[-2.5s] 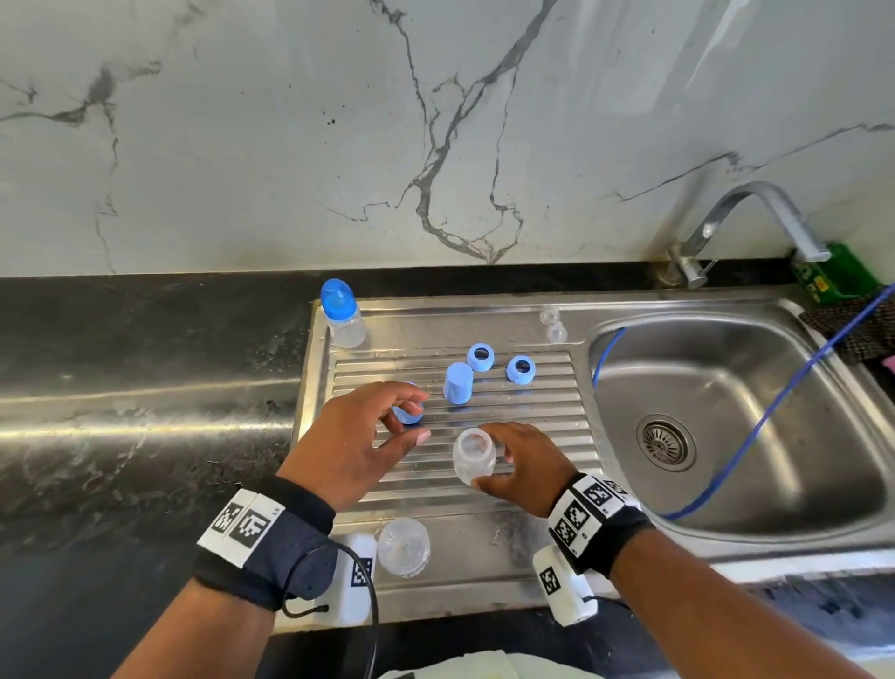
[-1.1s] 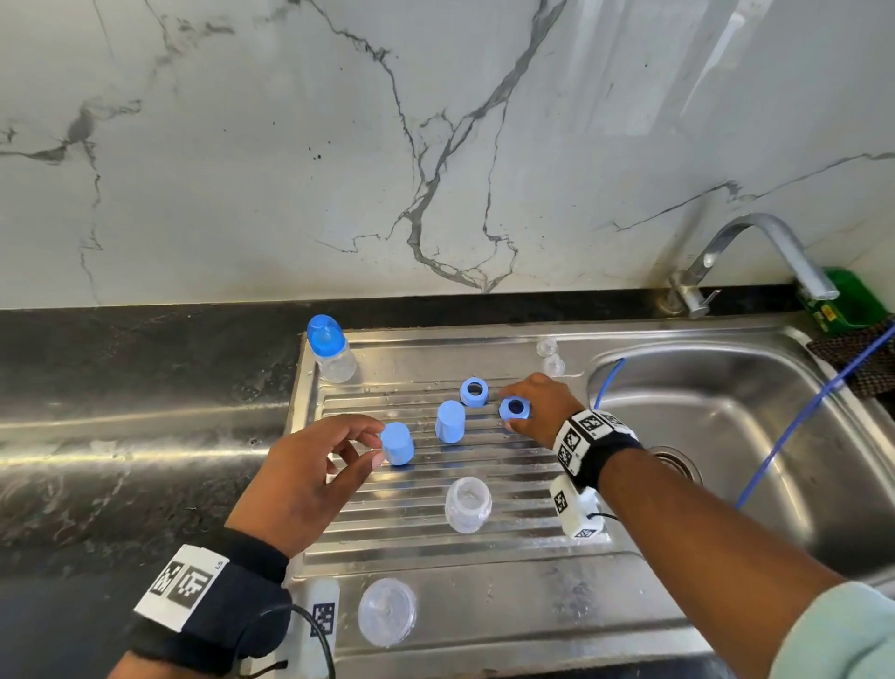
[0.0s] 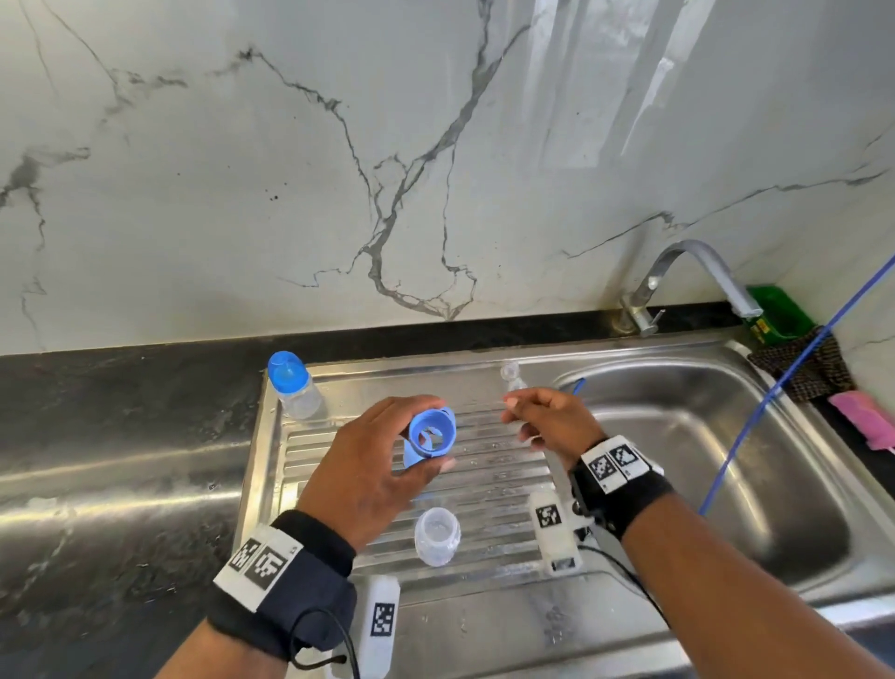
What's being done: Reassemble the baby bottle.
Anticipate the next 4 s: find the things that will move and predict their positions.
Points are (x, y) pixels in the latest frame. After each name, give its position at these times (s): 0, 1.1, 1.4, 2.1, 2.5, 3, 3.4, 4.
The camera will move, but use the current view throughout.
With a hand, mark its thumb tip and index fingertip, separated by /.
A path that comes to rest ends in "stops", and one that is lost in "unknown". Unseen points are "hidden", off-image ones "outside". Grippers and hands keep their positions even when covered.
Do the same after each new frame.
blue screw ring: (432, 431) (384, 460) (371, 494) (369, 497) (389, 479) (382, 476) (382, 487) (382, 495)
clear silicone nipple: (516, 385) (472, 406) (407, 452) (399, 465) (409, 449) (407, 445) (406, 454) (408, 457)
left hand: (453, 460)/(444, 409) (419, 479)/(404, 426) (423, 492)/(402, 438) (429, 488)/(408, 432) (421, 456)/(408, 420) (401, 440)/(396, 424) (412, 462)/(404, 430) (398, 439)/(395, 439)
right hand: (510, 402)/(505, 403) (472, 418)/(458, 385) (422, 465)/(392, 396) (412, 449)/(400, 392) (423, 443)/(424, 435) (407, 457)/(412, 437) (409, 459)/(414, 442) (418, 445)/(409, 444)

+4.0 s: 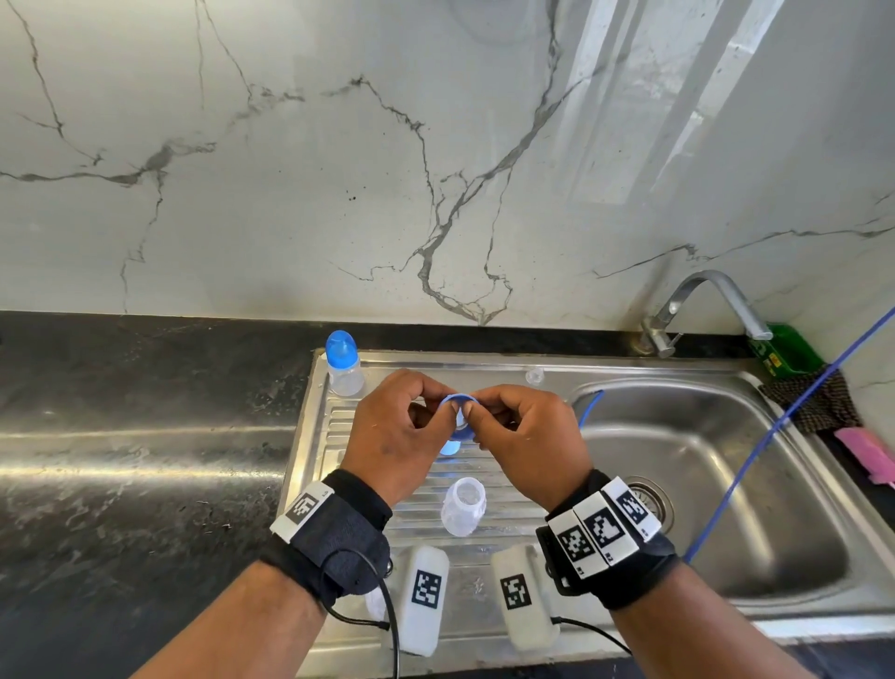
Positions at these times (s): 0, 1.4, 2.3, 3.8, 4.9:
clear baby bottle body: (463, 507) (463, 507) (463, 507) (485, 460) (476, 456)
blue screw ring: (460, 414) (458, 407) (504, 427) (425, 447) (420, 449)
clear silicone nipple: (460, 414) (458, 408) (479, 408) (398, 446) (392, 448)
left hand: (454, 397)/(452, 397) (461, 398)/(458, 390) (503, 407)/(486, 387) (424, 459)/(420, 426) (426, 470)/(424, 425)
right hand: (470, 404)/(462, 404) (470, 403)/(461, 404) (516, 419)/(515, 406) (469, 488)/(477, 427) (486, 437)/(474, 453)

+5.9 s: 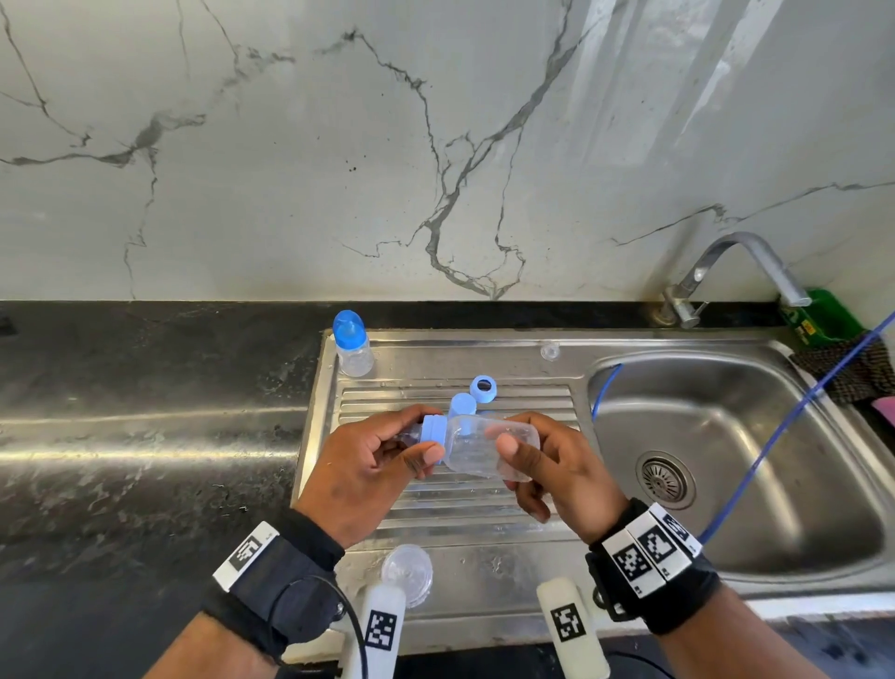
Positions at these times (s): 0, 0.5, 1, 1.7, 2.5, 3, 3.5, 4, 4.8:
clear baby bottle body: (489, 447) (462, 401) (340, 412) (363, 443) (389, 455) (395, 442) (419, 344) (390, 351) (395, 356)
blue screw ring: (434, 434) (412, 370) (341, 360) (395, 433) (417, 449) (424, 436) (430, 321) (389, 328) (393, 333)
clear silicone nipple: (411, 434) (387, 357) (345, 333) (411, 425) hidden hidden hidden hidden hidden
tall light blue bottle cap: (463, 407) (463, 407) (462, 413) (450, 413) (455, 435) (460, 423) (445, 304) (390, 309) (390, 314)
left hand: (441, 446)/(443, 414) (426, 380)/(418, 360) (355, 371)/(342, 341) (413, 467)/(398, 416) (444, 487)/(424, 425) (450, 475)/(426, 406) (385, 431)/(365, 379) (365, 428)/(354, 392) (366, 458)/(359, 425)
right hand: (508, 439)/(492, 437) (482, 412)/(463, 382) (466, 431)/(452, 388) (466, 437)/(461, 391) (461, 440)/(459, 415) (449, 435)/(451, 408) (435, 323)/(446, 289) (386, 329)/(393, 303) (433, 425)/(435, 377)

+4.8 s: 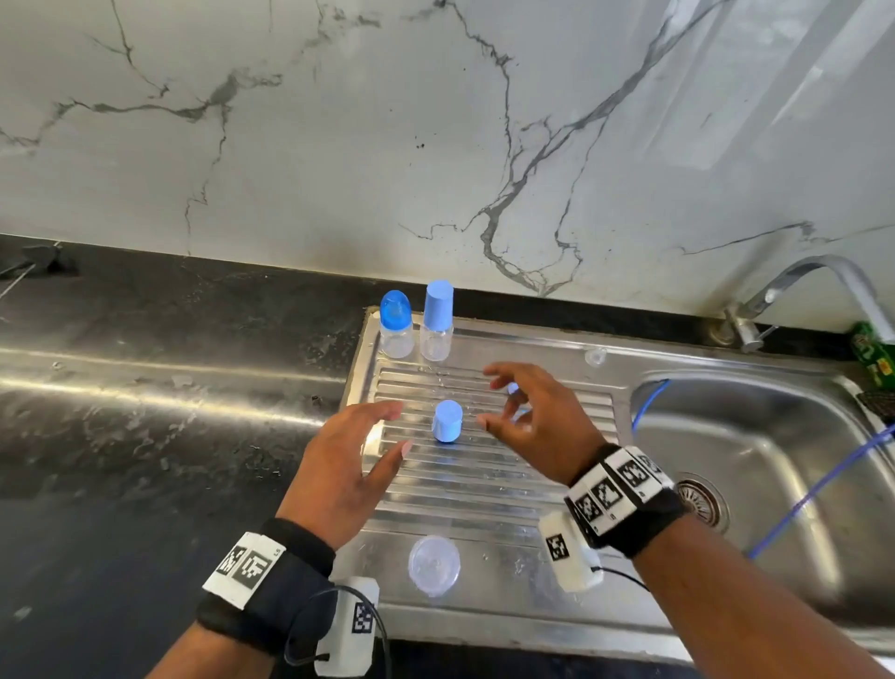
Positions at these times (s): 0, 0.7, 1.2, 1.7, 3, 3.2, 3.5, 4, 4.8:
clear baby bottle body: (434, 566) (452, 529) (499, 468) (530, 469) (523, 474) stops
blue screw ring: (513, 391) (513, 391) (513, 391) (513, 391) (513, 391) (523, 385) (546, 374) (610, 413) (503, 397)
left hand: (408, 444)/(403, 410) (401, 472)/(405, 444) (487, 493)/(482, 437) (528, 495)/(541, 441) (484, 442)/(489, 418) (468, 445)/(476, 423) (456, 445)/(464, 419) (609, 438)/(608, 378) (515, 420)/(503, 382)
right hand: (476, 420)/(483, 371) (456, 558)/(442, 497) (526, 511)/(543, 461) (532, 503)/(540, 449) (570, 408)/(565, 367) (531, 398)/(513, 364) (540, 387)/(541, 364) (622, 379)/(593, 417) (596, 363)/(597, 352)

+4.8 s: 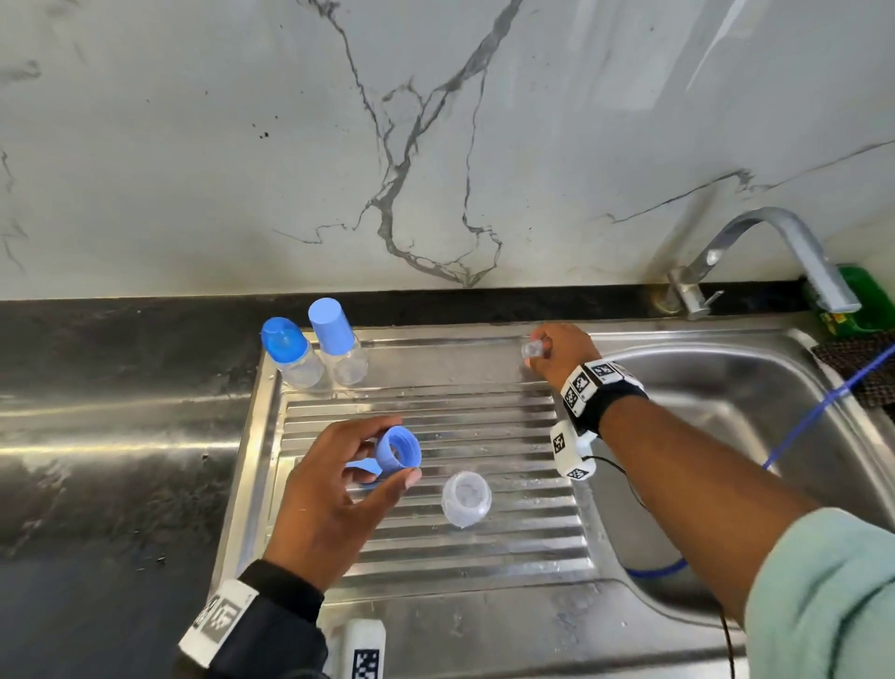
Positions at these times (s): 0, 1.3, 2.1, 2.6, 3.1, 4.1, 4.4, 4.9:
blue screw ring: (399, 449) (359, 540) (383, 524) (388, 538) (392, 510) (395, 499) (395, 502) (396, 510)
clear silicone nipple: (533, 349) (382, 507) (390, 516) (394, 527) (397, 503) (402, 493) (400, 497) (400, 504)
left hand: (414, 479)/(398, 429) (399, 575)/(381, 485) (388, 526)/(380, 477) (394, 519)/(393, 500) (393, 499)/(389, 474) (403, 486)/(391, 467) (402, 499)/(394, 475) (390, 487)/(393, 483)
right hand: (533, 359)/(535, 346) (380, 533)/(363, 479) (397, 510)/(403, 494) (407, 514)/(401, 507) (402, 506)/(408, 486) (394, 499)/(399, 469) (399, 496)/(405, 477) (412, 488)/(408, 495)

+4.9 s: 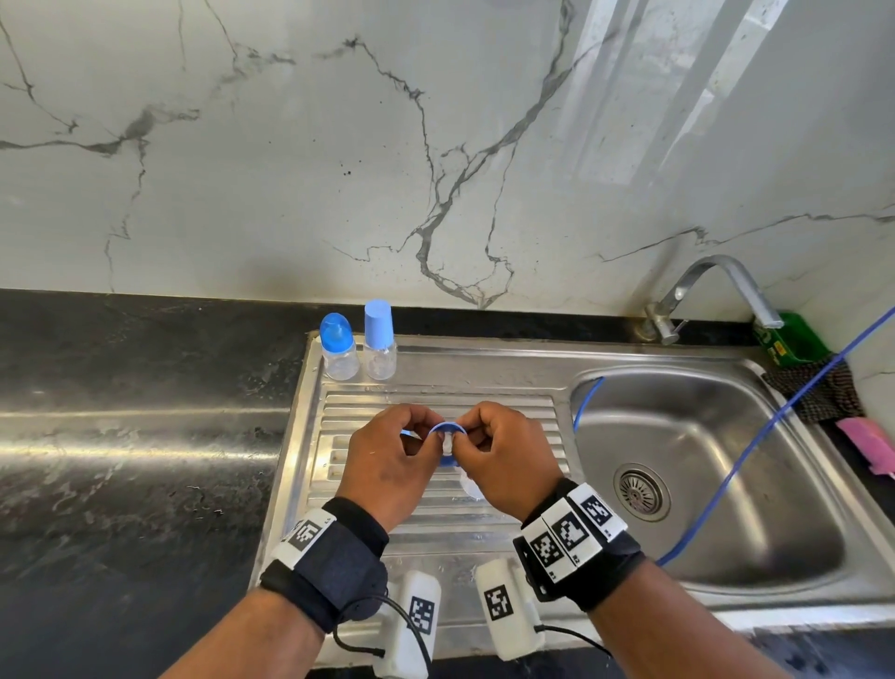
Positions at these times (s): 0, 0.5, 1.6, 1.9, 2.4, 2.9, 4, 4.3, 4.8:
clear baby bottle body: (471, 486) (471, 486) (489, 448) (469, 460) (421, 476) (400, 472) (396, 466) (394, 460) (354, 449)
blue screw ring: (447, 441) (441, 425) (575, 426) (534, 438) (466, 468) (441, 468) (434, 457) (430, 443) (387, 433)
clear silicone nipple: (447, 442) (470, 422) (599, 427) (564, 440) (498, 465) (471, 466) (463, 452) (457, 442) (414, 422)
left hand: (440, 429)/(444, 424) (447, 426)/(454, 411) (516, 471)/(496, 427) (486, 489)/(486, 431) (444, 503)/(450, 440) (419, 501)/(431, 431) (417, 492)/(416, 430) (414, 484)/(413, 423) (380, 471)/(370, 414)
right hand: (455, 433)/(452, 437) (465, 437)/(459, 405) (590, 426)/(577, 406) (533, 466)/(534, 422) (466, 464)/(466, 450) (437, 458)/(445, 474) (436, 444)/(441, 446) (421, 465)/(425, 423) (425, 404)/(422, 397)

